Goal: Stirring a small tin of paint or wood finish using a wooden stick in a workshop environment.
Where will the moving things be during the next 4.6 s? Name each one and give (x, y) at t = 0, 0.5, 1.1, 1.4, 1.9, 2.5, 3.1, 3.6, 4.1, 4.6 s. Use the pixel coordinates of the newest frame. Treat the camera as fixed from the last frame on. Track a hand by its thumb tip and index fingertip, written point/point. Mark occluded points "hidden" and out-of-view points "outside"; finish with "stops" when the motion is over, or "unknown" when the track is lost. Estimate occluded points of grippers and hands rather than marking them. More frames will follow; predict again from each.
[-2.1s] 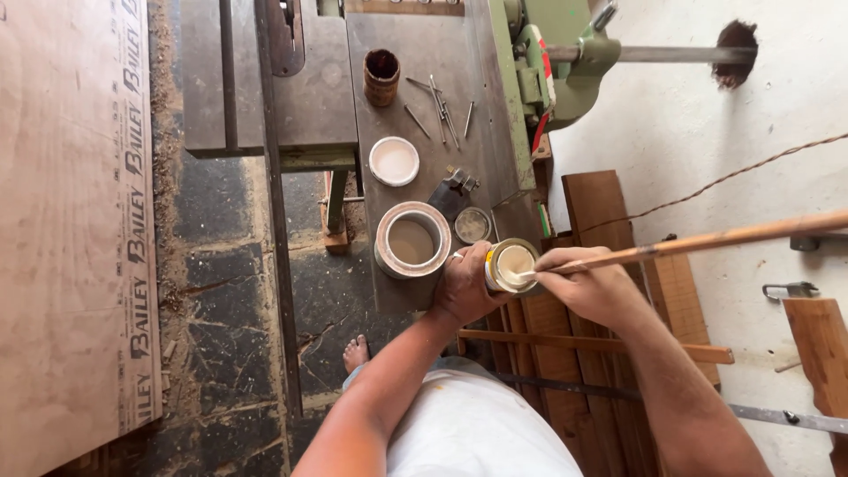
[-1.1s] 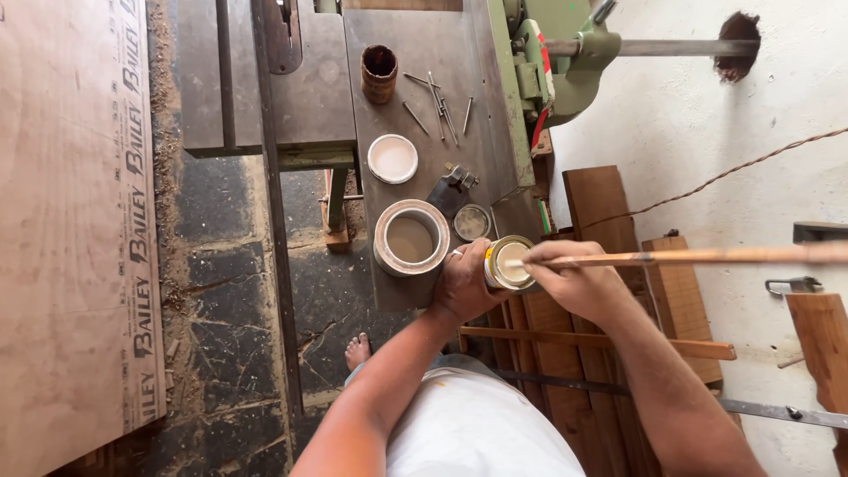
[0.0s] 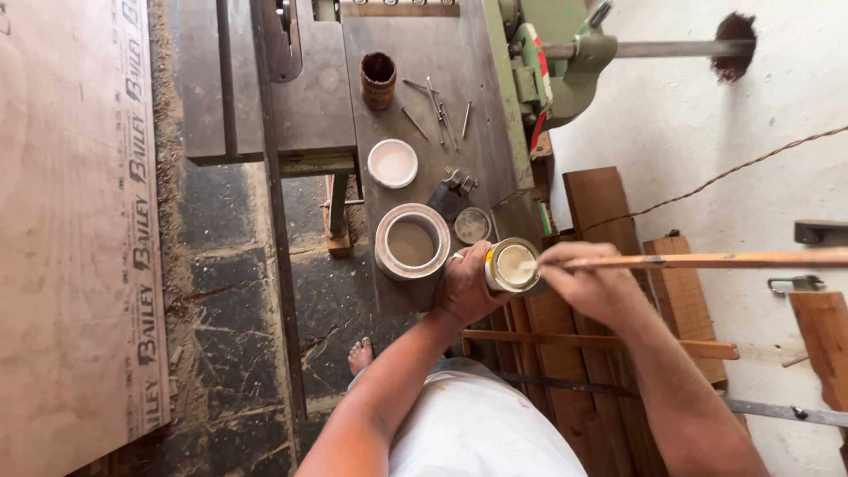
long wooden stirring stick: (685, 261) (684, 267) (682, 253) (681, 228) (689, 256) (687, 247) (684, 244) (686, 250) (683, 266) (682, 257)
right hand: (544, 271)/(539, 266) (543, 263)/(538, 259) (528, 259)/(522, 256) (526, 265)/(520, 256) (543, 262)/(538, 257) (527, 258)/(524, 250) (528, 261)/(525, 254) (537, 279)/(533, 274) (537, 261)/(533, 258) (524, 269)/(520, 260)

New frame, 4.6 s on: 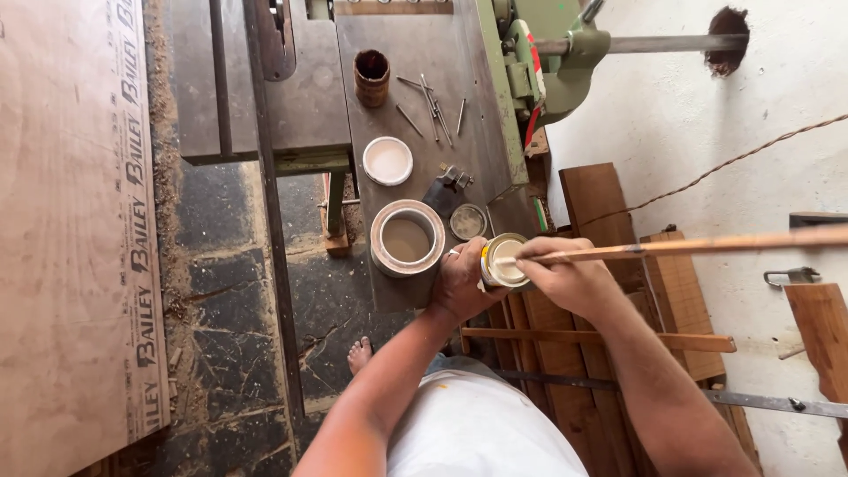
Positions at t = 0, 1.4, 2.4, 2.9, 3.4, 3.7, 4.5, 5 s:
small yellow paint tin: (505, 261) (508, 261) (508, 261) (509, 262) (506, 273) (485, 270) (449, 264) (453, 258)
long wooden stirring stick: (677, 248) (681, 244) (689, 246) (691, 269) (679, 271) (650, 257) (498, 161) (443, 149)
left hand: (510, 285)/(492, 245) (509, 286)/(492, 246) (513, 285)/(493, 242) (514, 284)/(496, 246) (514, 302)/(487, 251) (506, 302)/(465, 247) (482, 290)/(420, 248) (484, 282)/(439, 250)
right hand: (520, 264)/(516, 256) (533, 250)/(529, 249) (537, 261)/(534, 256) (553, 261)/(549, 254) (561, 270)/(557, 259) (550, 266)/(546, 255) (449, 235)/(450, 219) (424, 225)/(428, 205)

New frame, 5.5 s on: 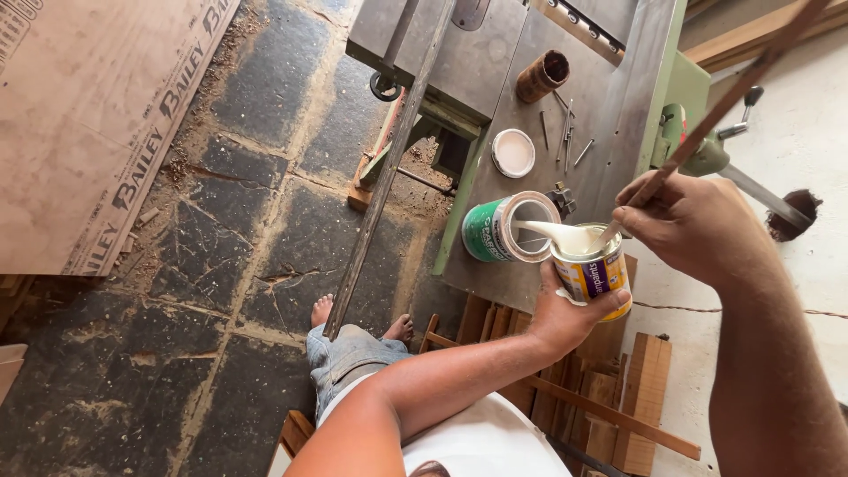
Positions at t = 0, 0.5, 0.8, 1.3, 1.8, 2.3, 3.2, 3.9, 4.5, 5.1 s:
small yellow paint tin: (592, 272) (587, 271) (583, 268) (586, 268) (565, 260) (553, 259) (578, 270) (602, 316) (607, 329) (606, 345)
long wooden stirring stick: (706, 126) (601, 94) (546, 79) (483, 108) (413, 114) (376, 140) (621, 116) (784, 353) (796, 444) outside
left hand: (624, 294)/(568, 257) (613, 284)/(570, 256) (609, 276)/(575, 254) (603, 264)/(587, 253) (593, 253)/(565, 249) (584, 246)/(571, 244) (611, 298)/(553, 258) (607, 350)/(589, 279) (598, 360)/(604, 292) (587, 371)/(609, 303)
right hand: (618, 214)/(625, 204) (577, 203)/(581, 188) (550, 197)/(560, 185) (527, 197)/(531, 184) (502, 204)/(506, 197) (491, 219)/(496, 210) (585, 211)/(590, 203) (674, 322)/(681, 308) (670, 366)/(670, 349) (651, 397)/(651, 383)

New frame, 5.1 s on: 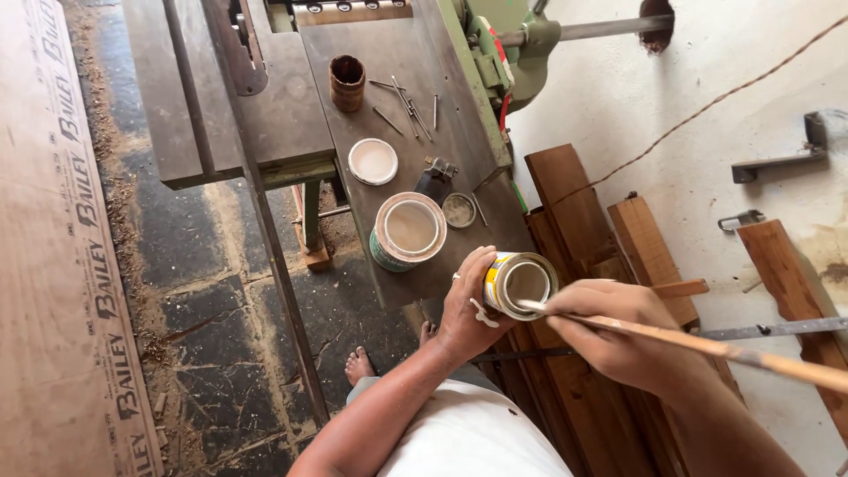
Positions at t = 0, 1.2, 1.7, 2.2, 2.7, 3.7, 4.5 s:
small yellow paint tin: (519, 285) (525, 295) (522, 294) (522, 285) (520, 289) (515, 285) (496, 281)
long wooden stirring stick: (684, 341) (693, 364) (698, 373) (692, 315) (695, 306) (696, 349) (690, 366)
left hand: (524, 313)/(494, 253) (523, 324)/(500, 263) (525, 324)/(497, 263) (518, 315)/(493, 255) (515, 318)/(494, 258) (518, 316)/(491, 254) (517, 313)/(474, 251)
right hand: (554, 322)/(547, 311) (556, 334)/(550, 323) (562, 337)/(558, 324) (580, 295)/(578, 283) (578, 318)/(572, 307) (561, 303)/(556, 296) (540, 330)/(535, 321)

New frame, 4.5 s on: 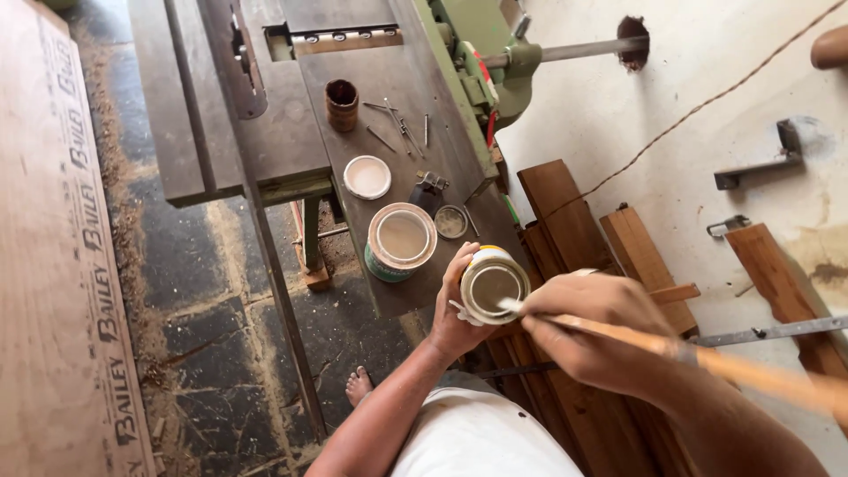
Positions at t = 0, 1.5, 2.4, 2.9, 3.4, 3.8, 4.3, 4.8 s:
small yellow paint tin: (493, 284) (489, 268) (491, 271) (494, 270) (494, 265) (499, 266) (503, 264) (507, 268)
long wooden stirring stick: (673, 348) (697, 273) (676, 334) (674, 345) (663, 360) (646, 359) (641, 354) (648, 361)
left hand: (515, 314)/(471, 254) (507, 294)/(464, 242) (509, 296)/(462, 248) stops
right hand: (532, 322)/(527, 313) (545, 265)/(544, 257) (527, 302)/(529, 293) (531, 298)/(533, 286) (520, 311)/(518, 297) (537, 293)/(536, 283) (543, 299)/(541, 287) (540, 308)/(539, 298)

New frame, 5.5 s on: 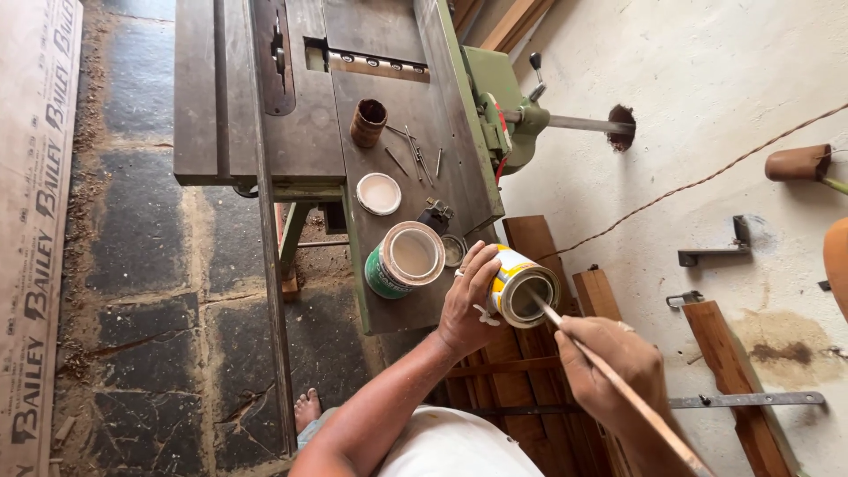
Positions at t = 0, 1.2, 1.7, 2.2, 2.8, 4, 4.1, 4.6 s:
small yellow paint tin: (522, 286) (527, 288) (525, 284) (524, 283) (526, 285) (511, 275) (506, 270) (488, 250)
long wooden stirring stick: (624, 388) (628, 394) (630, 378) (606, 392) (642, 382) (660, 366) (664, 319) (484, 161)
left hand: (514, 305)/(496, 259) (522, 305)/(501, 261) (530, 308)/(497, 256) (531, 312)/(498, 254) (535, 314)/(503, 257) (528, 303)/(490, 248) (528, 296)/(487, 242) (512, 276)/(476, 234)
right hand: (564, 330)/(567, 328) (557, 341)/(560, 333) (558, 318)/(560, 310) (538, 338)/(534, 332) (565, 320)/(567, 315) (562, 307)/(562, 304) (557, 288)/(553, 287) (468, 202)/(470, 192)

